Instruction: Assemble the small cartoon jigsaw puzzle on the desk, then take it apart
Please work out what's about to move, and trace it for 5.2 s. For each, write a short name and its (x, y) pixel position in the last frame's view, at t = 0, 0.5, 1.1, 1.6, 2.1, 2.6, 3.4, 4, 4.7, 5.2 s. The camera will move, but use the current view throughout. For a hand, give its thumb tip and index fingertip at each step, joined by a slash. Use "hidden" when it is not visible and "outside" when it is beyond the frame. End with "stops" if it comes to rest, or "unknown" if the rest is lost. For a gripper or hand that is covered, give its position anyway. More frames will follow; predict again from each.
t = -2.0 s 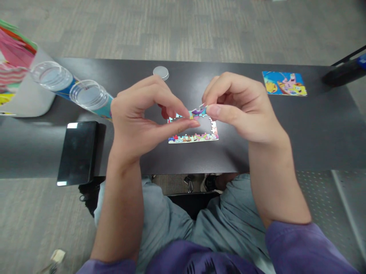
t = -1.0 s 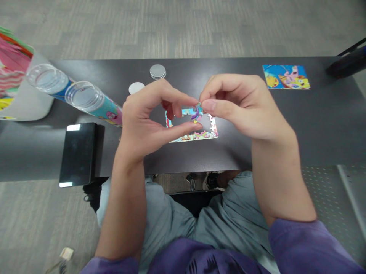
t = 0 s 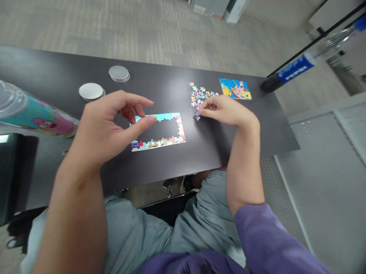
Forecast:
pile of loose jigsaw pieces: (201, 97) (201, 97) (201, 97) (201, 97) (201, 97) (197, 101) (198, 105) (200, 107) (199, 110) (205, 107)
left hand: (157, 120)/(157, 107) (150, 118)/(150, 110) (154, 120)/(153, 112) (152, 117)/(150, 110) (147, 113)/(148, 107) (146, 113)/(150, 107) (150, 112)/(151, 109) (149, 113)/(150, 108) (148, 115)/(149, 109) (148, 118)/(147, 111)
right hand: (199, 113)/(202, 116) (213, 98)/(210, 96) (208, 93)/(204, 87) (204, 93)/(200, 92) unknown

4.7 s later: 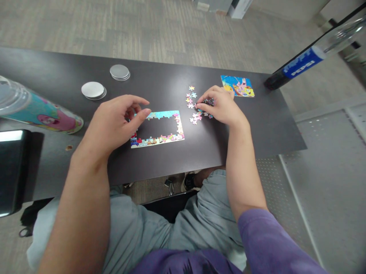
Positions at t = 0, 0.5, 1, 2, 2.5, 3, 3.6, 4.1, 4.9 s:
pink and turquoise jigsaw piece: hidden hidden (212, 107) (166, 118) (163, 122) stops
pink jigsaw piece: hidden hidden hidden hidden hidden hidden hidden (196, 106) (162, 129)
left hand: (146, 112)/(148, 107) (147, 115)/(146, 109) (150, 114)/(148, 110) (150, 116)/(152, 114) (153, 117)/(154, 115) (151, 116)/(153, 114) (147, 116)/(150, 115) (144, 112)/(142, 112) (152, 122)/(154, 118)
right hand: (197, 105)/(198, 106) (223, 99)/(221, 99) (211, 108)/(212, 106) (166, 120)/(169, 121) (164, 120)/(166, 121) (161, 119)/(164, 118) (187, 93)/(191, 95) (197, 108)/(198, 104) (162, 127)/(166, 127)

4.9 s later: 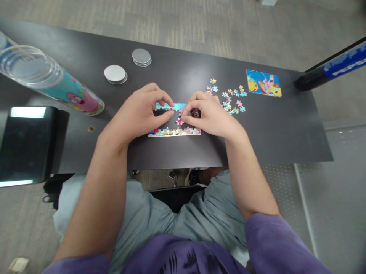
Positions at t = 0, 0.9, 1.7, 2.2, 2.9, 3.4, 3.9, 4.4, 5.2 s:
left hand: (170, 113)/(172, 109) (176, 119)/(176, 119) (165, 101)/(166, 106) (170, 104)/(168, 107) stops
right hand: (178, 119)/(182, 119) (187, 115)/(187, 115) (238, 90)/(242, 89) (250, 98)/(252, 97) (229, 116)/(231, 115) (222, 117)/(225, 113) (221, 118)/(224, 112) (221, 118)/(226, 114) (221, 122)/(226, 119)

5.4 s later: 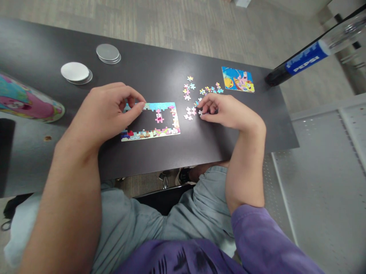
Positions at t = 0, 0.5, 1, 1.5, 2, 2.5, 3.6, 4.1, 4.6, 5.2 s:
whitish jigsaw piece: (200, 113) (200, 113) (201, 116) (188, 115) (171, 123) stops
light blue jigsaw piece: hidden hidden hidden hidden hidden hidden (207, 115) (207, 115) (207, 117) (172, 108)
left hand: (141, 104)/(143, 107) (141, 104)/(143, 107) (144, 104)/(143, 108) (142, 104)/(143, 108) (143, 104)/(146, 107) (142, 103)/(146, 107) (168, 130)/(167, 124) (164, 126)/(162, 121) (154, 113)/(153, 112) (159, 120)/(158, 116)
right hand: (200, 120)/(201, 114) (202, 119)/(203, 115) (203, 121)/(201, 117) (187, 123)/(189, 118) (164, 132)/(174, 123) (165, 133)/(173, 123) (191, 95)/(204, 97) (207, 122)/(211, 113) (206, 124)/(210, 116) (163, 118)/(168, 108)

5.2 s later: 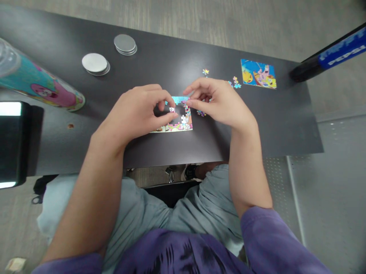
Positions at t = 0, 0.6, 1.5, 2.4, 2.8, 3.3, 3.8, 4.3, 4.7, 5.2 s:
pink and white jigsaw piece: (202, 92) (202, 92) (202, 92) (202, 92) (202, 91) (201, 96) (202, 97) (198, 98) (181, 108) (182, 108)
left hand: (172, 114)/(171, 110) (174, 114)/(173, 111) (173, 114)/(172, 109) (166, 109)/(167, 108) (168, 107)/(166, 108) (168, 106)/(166, 109) (167, 106)/(167, 108) (168, 107)/(168, 108) stops
right hand: (177, 112)/(182, 102) (179, 106)/(182, 105) (180, 113)/(186, 108) (241, 67)/(244, 71) (203, 95)/(205, 91) (201, 100)/(204, 98) (204, 101)/(204, 95) (192, 106)/(203, 99) (180, 112)/(181, 107) (178, 112)/(184, 107)

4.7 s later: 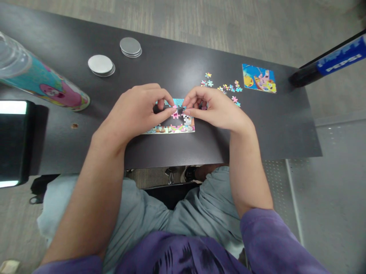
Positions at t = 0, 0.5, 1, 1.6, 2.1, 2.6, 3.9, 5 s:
left hand: (172, 109)/(171, 108) (172, 110)/(172, 109) (182, 116)/(183, 118) (179, 113)/(178, 117) (174, 107)/(172, 111) (165, 102)/(165, 103) stops
right hand: (183, 114)/(184, 109) (180, 114)/(187, 109) (222, 88)/(227, 86) (232, 86)/(237, 87) (218, 92)/(218, 88) (223, 90)/(219, 88) (239, 84)/(237, 82) (220, 105)/(222, 103)

